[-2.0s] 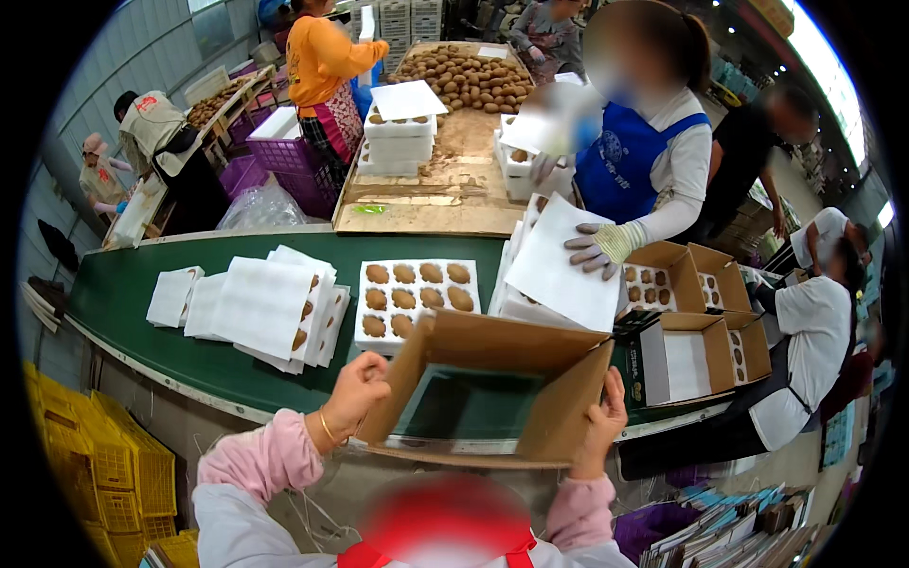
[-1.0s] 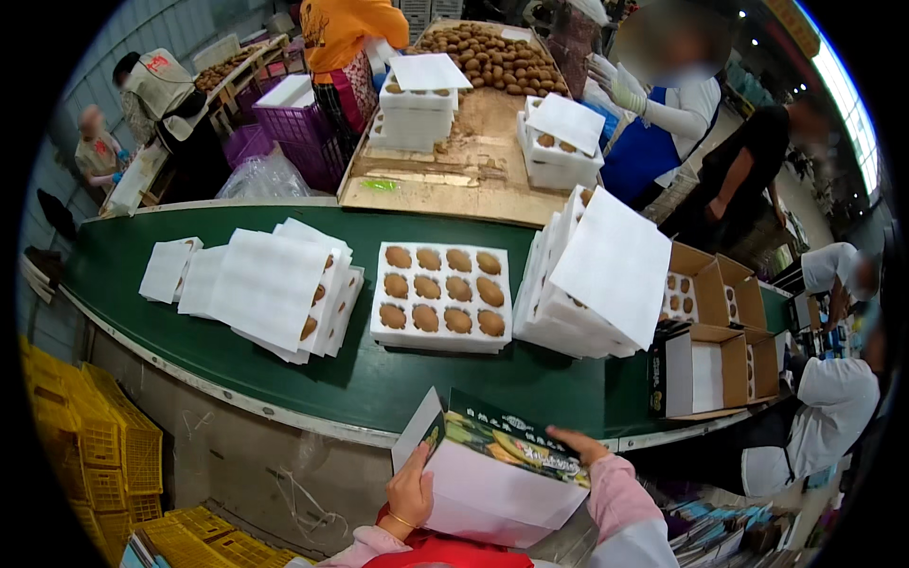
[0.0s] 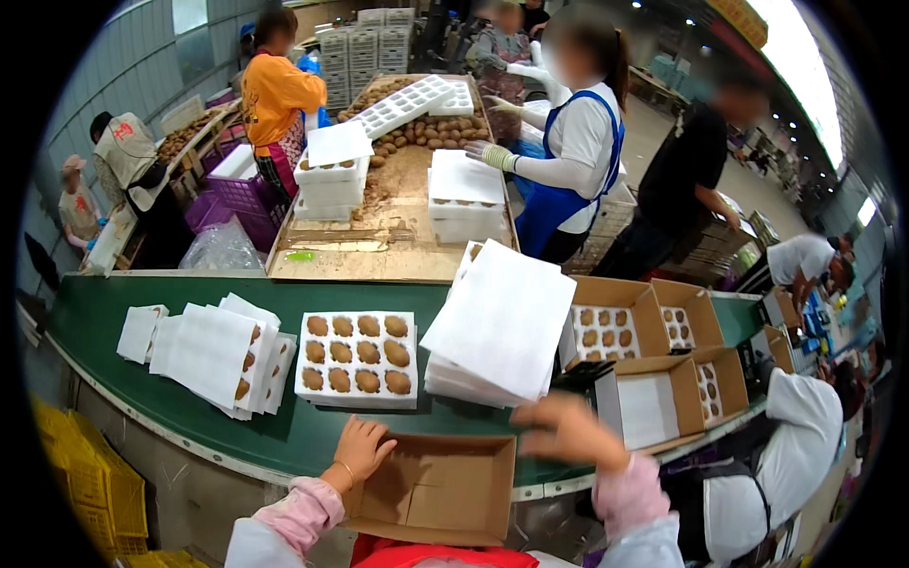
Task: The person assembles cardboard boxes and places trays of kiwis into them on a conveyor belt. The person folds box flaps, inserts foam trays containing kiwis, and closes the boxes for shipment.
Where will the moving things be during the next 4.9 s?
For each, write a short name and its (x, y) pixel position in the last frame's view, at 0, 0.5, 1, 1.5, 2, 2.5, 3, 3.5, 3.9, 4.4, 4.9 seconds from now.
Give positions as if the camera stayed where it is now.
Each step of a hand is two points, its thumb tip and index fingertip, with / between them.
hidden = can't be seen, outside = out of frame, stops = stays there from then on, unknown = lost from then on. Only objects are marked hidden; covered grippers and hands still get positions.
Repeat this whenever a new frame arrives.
green printed cardboard kiwi box: (433, 487) (426, 480) (426, 480) (426, 480) (426, 480) (426, 480) (446, 488) (343, 503) (248, 484) (122, 397) (98, 346)
foam kiwi trays with white cover sheet: (497, 321) (512, 323) (519, 355) (422, 487) (439, 495) (418, 480) (430, 480) (323, 495) (233, 480) (120, 399) (99, 347)
left hand: (395, 443)/(386, 428) (495, 376)/(480, 383) (480, 373)/(459, 371) (364, 484)/(372, 455) (385, 486)/(384, 482) (392, 507)/(382, 501) (386, 500)/(397, 505) (294, 517)/(306, 519) (229, 511)/(240, 510) (116, 436)/(123, 434) (91, 377)/(96, 374)
right hand: (525, 442)/(523, 414) (528, 288)/(529, 275) (573, 330)/(569, 328) (502, 481)/(509, 454) (498, 491)/(502, 477) (487, 460)/(489, 459) (525, 505)/(520, 489) (419, 525)/(411, 498) (305, 503)/(305, 471) (148, 408)/(156, 391) (121, 350)/(129, 337)

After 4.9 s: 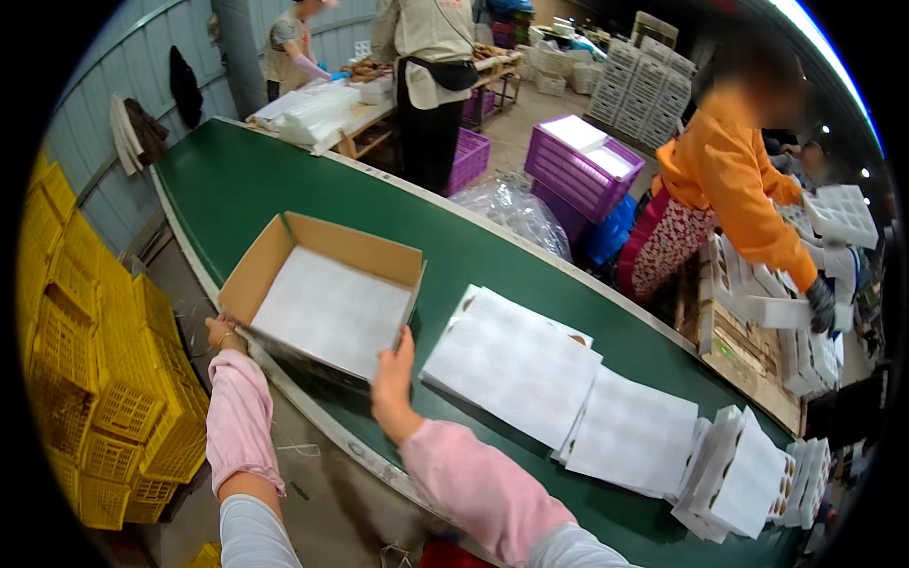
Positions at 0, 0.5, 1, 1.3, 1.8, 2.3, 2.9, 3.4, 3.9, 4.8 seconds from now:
green printed cardboard kiwi box: (325, 301) (529, 387) stops
foam kiwi trays with white cover sheet: (332, 310) (591, 434) stops
left hand: (242, 308)/(255, 304) outside unknown
right hand: (404, 347)/(428, 325) outside unknown

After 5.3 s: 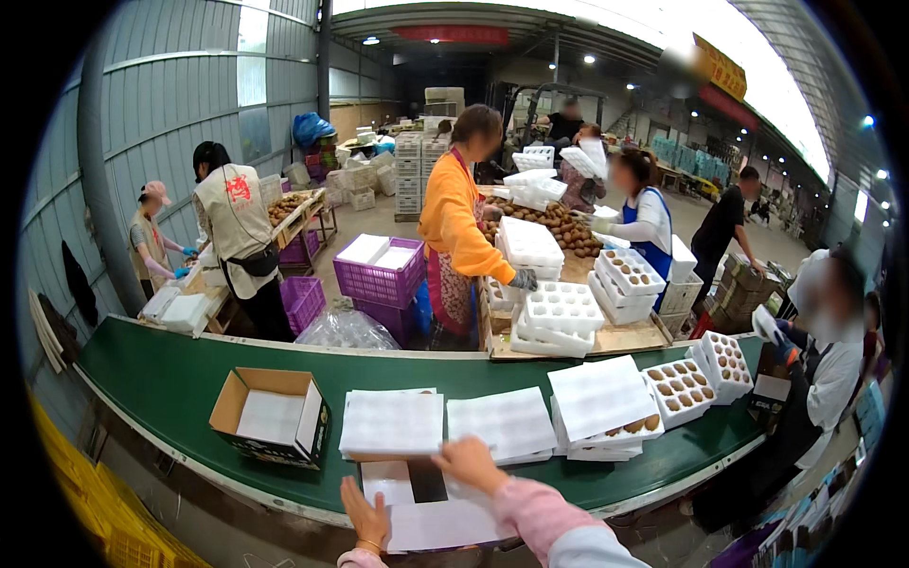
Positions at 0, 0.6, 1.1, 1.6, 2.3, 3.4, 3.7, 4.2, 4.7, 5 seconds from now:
foam kiwi trays with white cover sheet: (270, 417) (270, 417) (270, 417) (270, 417) (270, 417) (270, 417) (270, 417) (270, 417) (270, 417) (289, 419)
green printed cardboard kiwi box: (426, 500) (429, 551) (407, 519) (431, 527) (431, 527) (431, 527) (431, 527) (431, 527) (440, 519) (381, 487)
foam kiwi trays with white cover sheet: (392, 423) (392, 423) (392, 423) (399, 428) (392, 397) (418, 517) (423, 509) (431, 497) (423, 492) (367, 460)
left hand: (381, 496)/(356, 480) outside (336, 474)/(350, 473) (369, 458)/(358, 463) (364, 414)/(366, 420) (361, 541)/(368, 541) (373, 527)/(378, 519) (407, 508)/(389, 502) (394, 481)/(379, 451) (322, 446)/(311, 449)
right hand: (442, 463)/(446, 452) (499, 522)/(487, 507) (485, 555)/(473, 553) (448, 448)/(466, 442) (444, 407)/(450, 406) (485, 538)/(479, 531) (492, 538)/(490, 537) (492, 531)/(500, 541) (520, 527)/(504, 532) (466, 503)/(445, 514)

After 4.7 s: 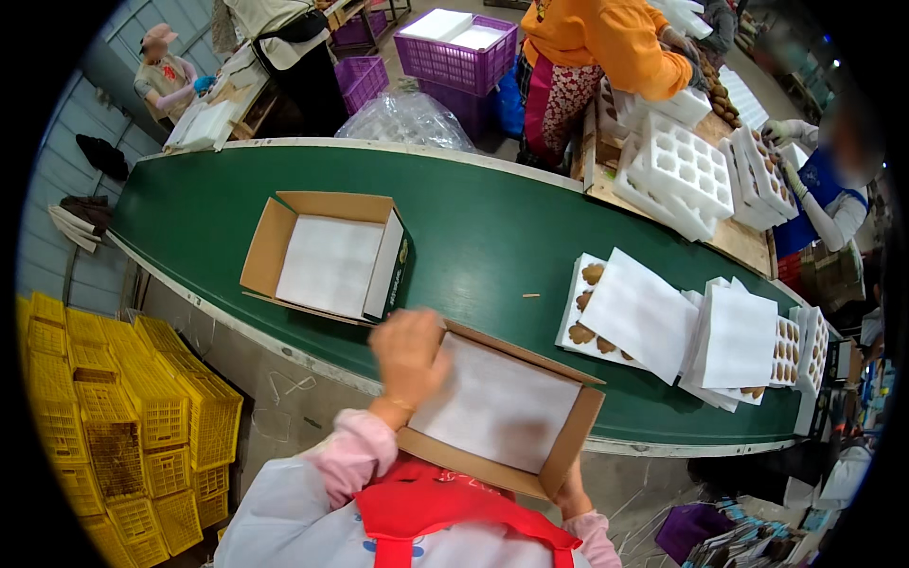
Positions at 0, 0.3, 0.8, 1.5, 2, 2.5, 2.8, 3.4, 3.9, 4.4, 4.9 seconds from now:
green printed cardboard kiwi box: (327, 258) (318, 247) (294, 215) stops
foam kiwi trays with white cover sheet: (330, 264) (318, 254) (287, 223) stops
green printed cardboard kiwi box: (494, 409) (431, 361) (398, 360) (416, 342) (384, 258) hidden hidden hidden (422, 231) (422, 231) (426, 216)
foam kiwi trays with white cover sheet: (490, 403) (428, 358) (386, 352) (392, 343) (387, 261) hidden hidden hidden (432, 226) (432, 226) (433, 215)
green printed cardboard kiwi box: hidden hidden hidden hidden hidden hidden hidden hidden (639, 497) (491, 381) (467, 414)
left hand: (450, 357)/(437, 314) (359, 285)/(345, 288) (330, 379)/(349, 383) (333, 387)/(351, 387) (344, 339)/(348, 343) (435, 255)/(432, 238) (583, 350)/(582, 332) (705, 485)/(723, 471) (477, 502)/(454, 482) (410, 357)/(400, 360) (397, 286)/(379, 292)
right hand: (577, 441)/(555, 432) (530, 394)/(499, 395) (475, 390)/(470, 405) (502, 414)/(484, 413) (449, 308)/(452, 301) outside unknown

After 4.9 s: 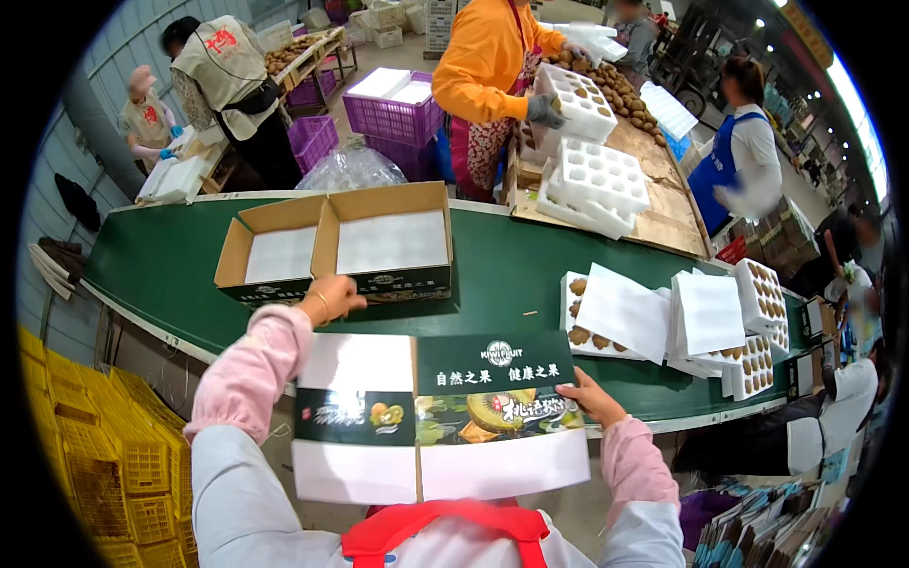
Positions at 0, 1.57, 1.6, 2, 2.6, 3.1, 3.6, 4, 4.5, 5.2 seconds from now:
green printed cardboard kiwi box: (385, 244) (409, 245) stops
foam kiwi trays with white cover sheet: (391, 241) (415, 244) stops
green printed cardboard kiwi box: (438, 416) (451, 357) (455, 355) (445, 416) (500, 366) (538, 385) (575, 348) stops
foam kiwi trays with white cover sheet: (615, 314) (615, 314) (615, 314) (615, 314) (615, 314) (627, 319) (602, 326) (613, 324) (629, 276) (495, 373)
left hand: (365, 304)/(350, 311) (411, 391)/(414, 339) (415, 376)/(411, 317) (374, 375)/(366, 368) (430, 382)/(433, 384) (470, 330)/(467, 337) (574, 331)/(550, 331) (589, 313)/(579, 317) (604, 249)/(590, 240) (424, 399)/(439, 386)
right hand: (557, 386)/(556, 371) (480, 326)/(490, 293) (487, 319)/(501, 284) (521, 348)/(522, 348) (550, 442)/(527, 434) (650, 333)/(675, 332) (623, 333)/(644, 330) (644, 312)/(643, 327) (670, 289)/(657, 294) (547, 360)/(549, 345)

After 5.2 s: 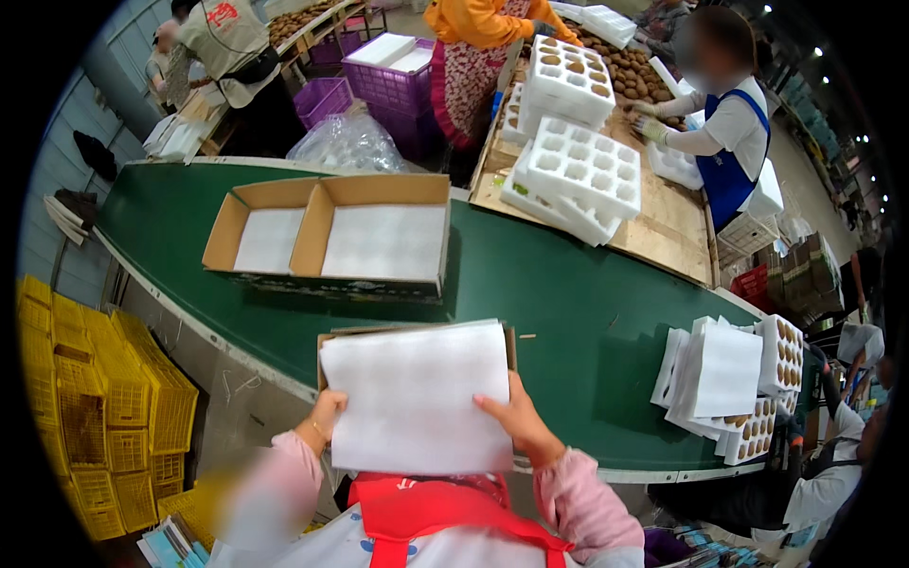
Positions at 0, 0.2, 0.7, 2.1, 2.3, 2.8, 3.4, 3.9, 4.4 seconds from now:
green printed cardboard kiwi box: (416, 383) (416, 383) (428, 376) hidden hidden (452, 362) stops
foam kiwi trays with white cover sheet: (418, 398) (422, 398) (422, 382) hidden hidden (477, 378) stops
green printed cardboard kiwi box: hidden hidden hidden hidden hidden (665, 477) (630, 449) (622, 388) (630, 368)
left hand: (347, 407)/(369, 394) (359, 395)/(368, 381) (387, 378)/(372, 339) (692, 545)/(705, 541) (703, 559)/(740, 541) (587, 508)/(598, 497) (559, 447)/(555, 430) (559, 403)/(560, 385) (602, 384)/(596, 338)
right hand: (477, 397)/(491, 375) (480, 380)/(489, 372) (479, 373)/(473, 352) outside unknown

